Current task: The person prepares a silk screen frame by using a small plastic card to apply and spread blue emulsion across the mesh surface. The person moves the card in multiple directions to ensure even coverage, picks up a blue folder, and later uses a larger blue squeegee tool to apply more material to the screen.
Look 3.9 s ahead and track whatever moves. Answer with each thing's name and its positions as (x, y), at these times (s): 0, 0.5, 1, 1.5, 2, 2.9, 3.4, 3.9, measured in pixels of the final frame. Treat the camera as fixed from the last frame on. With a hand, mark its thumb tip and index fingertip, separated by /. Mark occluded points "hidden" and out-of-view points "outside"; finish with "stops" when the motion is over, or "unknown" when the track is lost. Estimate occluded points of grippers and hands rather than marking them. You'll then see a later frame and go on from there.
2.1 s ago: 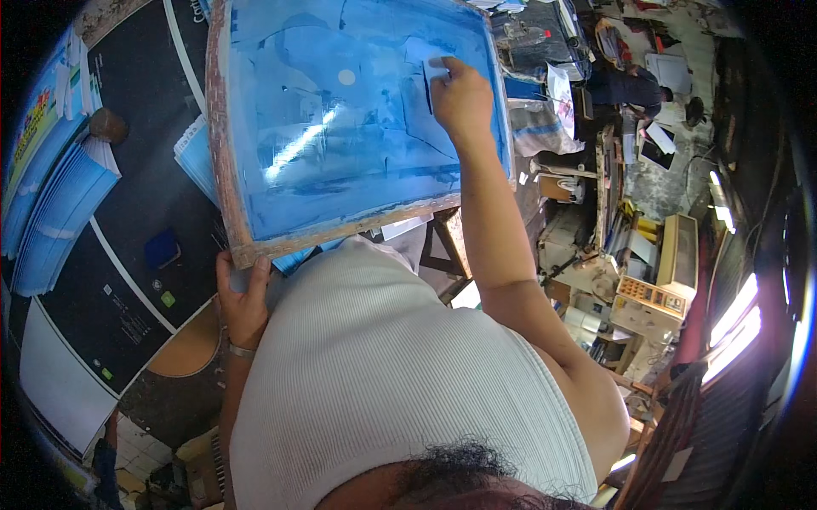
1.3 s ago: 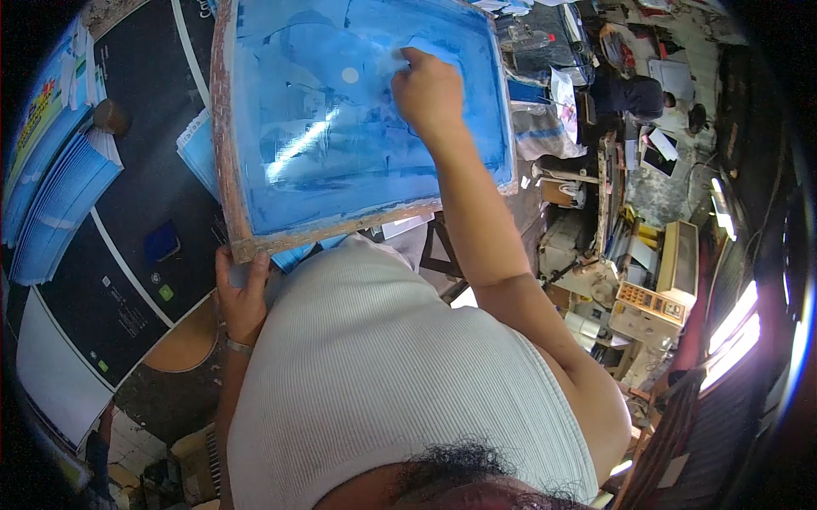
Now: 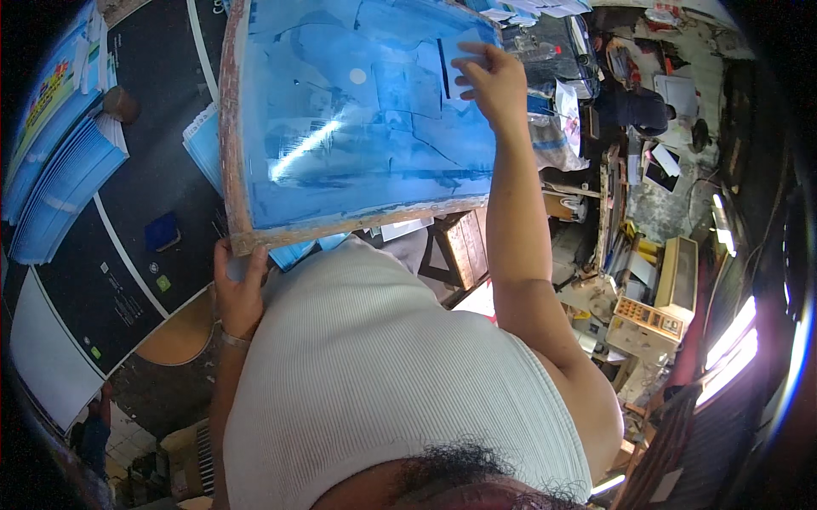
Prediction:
plastic card with blue-coated edge: (460, 68) (432, 58) (406, 50) (386, 46) (415, 41) (403, 40) (398, 42) (393, 52)
right hand: (461, 63)/(457, 49) (437, 52)/(434, 41) (409, 52)/(410, 36) (387, 48)/(388, 33) (417, 35)/(419, 25) (412, 40)/(405, 27) (408, 41)/(404, 29) (411, 54)/(403, 42)

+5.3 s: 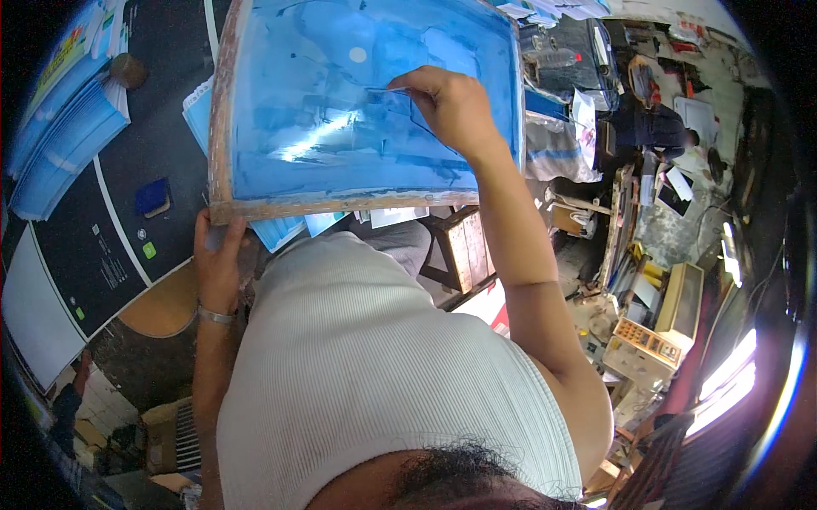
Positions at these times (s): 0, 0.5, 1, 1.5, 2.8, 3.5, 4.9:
wooden silk screen frame with blue mesh: (364, 94) (366, 96) (365, 97) (365, 97) (362, 98) (347, 95) (347, 100)
plastic card with blue-coated edge: (389, 89) (387, 131) (438, 95) (447, 111) (387, 106) (328, 26) (309, 43)
left hand: (238, 216)/(225, 205) (236, 216)/(226, 204) (236, 216)/(224, 206) (237, 216)/(225, 202) (248, 217)/(237, 208) (252, 219)/(242, 209) (254, 216)/(244, 208)
right hand: (411, 93)/(397, 86) (414, 134)/(399, 131) (450, 101)/(439, 89) (455, 111)/(447, 96) (386, 109)/(394, 88) (335, 20)/(331, 4) (319, 39)/(306, 29)

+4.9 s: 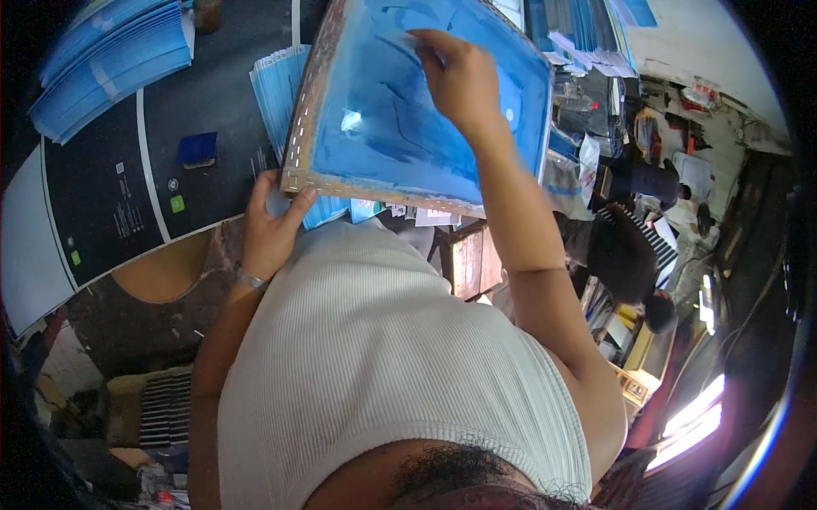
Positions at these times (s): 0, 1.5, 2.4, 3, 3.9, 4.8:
wooden silk screen frame with blue mesh: (424, 108) (440, 101) (429, 122) (427, 123) (432, 106) (418, 99)
plastic card with blue-coated edge: (408, 48) (460, 135) (542, 188) (543, 183) (420, 133) (386, 19)
clean translucent plastic card: (276, 200) hidden (248, 204) (252, 199) (250, 201) (264, 204)
left hand: (313, 192)/(298, 183) (276, 185)/(264, 165) (260, 192)/(253, 168) (262, 181)/(261, 166) (274, 185)/(268, 170) (288, 194)/(280, 180)
right hand: (419, 49)/(409, 36) (460, 153)/(463, 132) (546, 192)/(549, 180) (546, 187)/(552, 174) (429, 149)/(431, 123) (413, 7)/(390, 9)

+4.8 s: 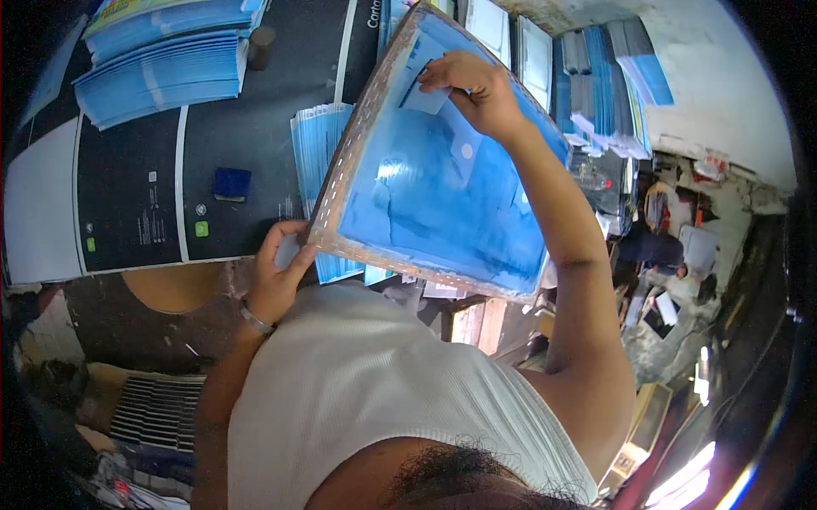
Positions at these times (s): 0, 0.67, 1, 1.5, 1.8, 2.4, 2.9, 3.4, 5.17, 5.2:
plastic card with blue-coated edge: (426, 94) (416, 88) (420, 77) (413, 119) (401, 129) (383, 168) (403, 174) (470, 175) (471, 415) (471, 416)
clean translucent plastic card: (287, 250) (288, 254) (288, 254) (288, 254) (289, 253) (289, 250) (289, 247) hidden (464, 414) (466, 415)
left hand: (311, 246)/(306, 231) (313, 249)/(306, 231) (312, 251)/(304, 232) (311, 250)/(304, 232) (314, 249)/(308, 231) (314, 245)/(309, 228) (315, 243)/(308, 227) (285, 239)/(284, 213) (461, 416)/(465, 415) (464, 417)/(467, 415)
right hand: (452, 86)/(431, 86) (442, 79)/(424, 79) (443, 75)/(426, 72) (440, 107)/(419, 106) (428, 118)/(407, 116) (416, 152)/(392, 154) (429, 160)/(410, 160) (476, 195)/(480, 183) (469, 417)/(466, 415) (470, 418)/(467, 416)

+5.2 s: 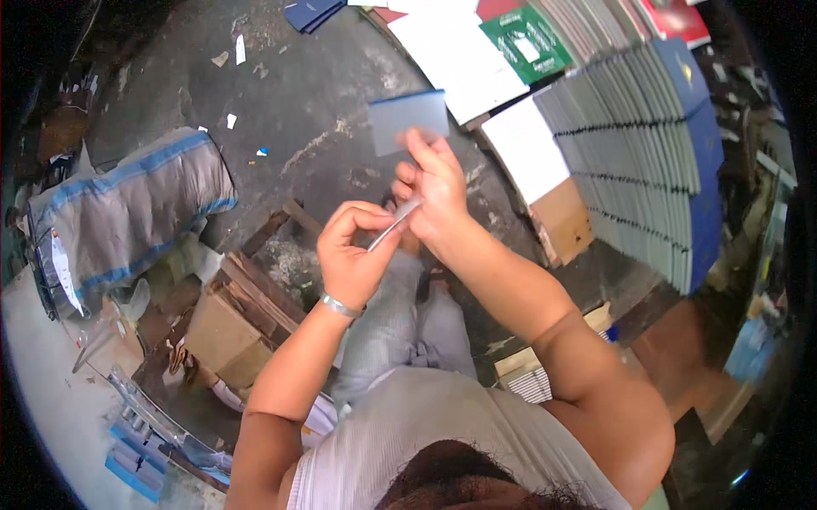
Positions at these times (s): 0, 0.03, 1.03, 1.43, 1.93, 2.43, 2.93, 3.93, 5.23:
plastic card with blue-coated edge: (407, 120) (416, 104) outside outside (389, 1) outside outside (498, 265) outside
clean translucent plastic card: (393, 224) (395, 205) (370, 12) (355, 13) (353, 19) (350, 11) outside (420, 226) (436, 493)
dark blue folders: (311, 11) (311, 11) (311, 11) (324, 22) (314, 23) (281, 17) (225, 48) (526, 57) hidden
left hand: (403, 231)/(391, 228) (404, 212)/(392, 209) (305, 19)/(292, 5) (316, 23)/(299, 15) (315, 20)/(297, 20) (276, 1)/(269, 15) (215, 34)/(208, 57) (571, 36)/(558, 56) (485, 457)/(486, 468)
right hand: (416, 131)/(417, 135) (422, 117)/(422, 122) outside outside (392, 4)/(381, 2) (387, 1)/outside outside (489, 268)/(485, 267) outside/(410, 508)

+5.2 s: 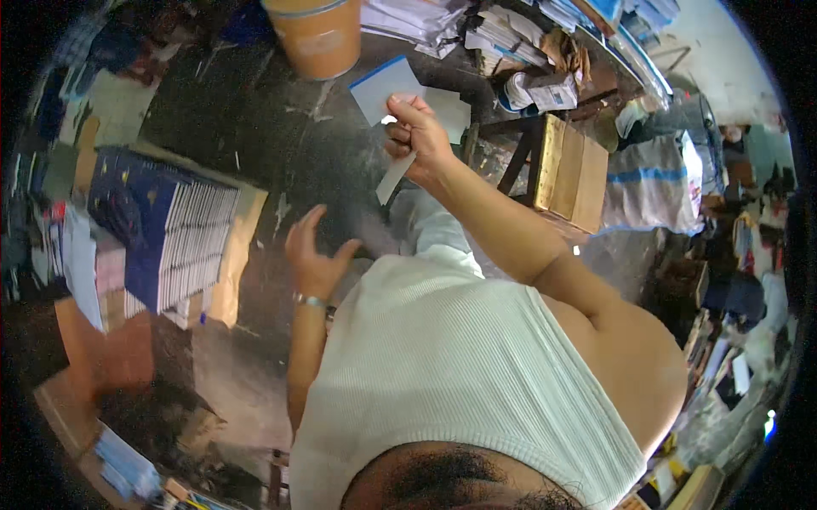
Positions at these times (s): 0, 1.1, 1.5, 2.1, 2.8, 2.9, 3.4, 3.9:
plastic card with blue-coated edge: (387, 89) outside outside outside outside outside outside outside
clean translucent plastic card: (394, 177) outside outside outside outside stops
left hand: (349, 243)/(317, 216) outside outside outside stops
right hand: (392, 99)/(395, 105) outside outside outside outside outside outside outside

